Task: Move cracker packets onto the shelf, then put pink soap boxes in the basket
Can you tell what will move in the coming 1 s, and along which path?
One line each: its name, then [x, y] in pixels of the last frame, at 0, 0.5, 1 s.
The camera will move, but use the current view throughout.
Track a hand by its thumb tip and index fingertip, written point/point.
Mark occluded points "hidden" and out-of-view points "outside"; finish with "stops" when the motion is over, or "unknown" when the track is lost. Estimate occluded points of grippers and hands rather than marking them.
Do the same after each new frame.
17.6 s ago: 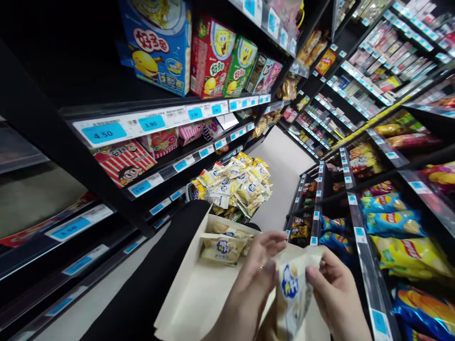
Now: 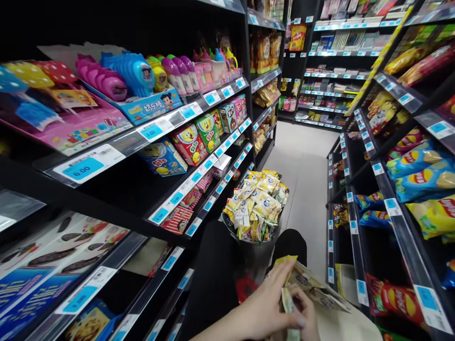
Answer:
yellow and white cardboard display box: [320, 308] [287, 298] [278, 286]
pale yellow cracker packet: [290, 311] [294, 303] [299, 296]
left hand: [308, 333]/[292, 262] [249, 296]/[270, 272] [268, 302]/[268, 258]

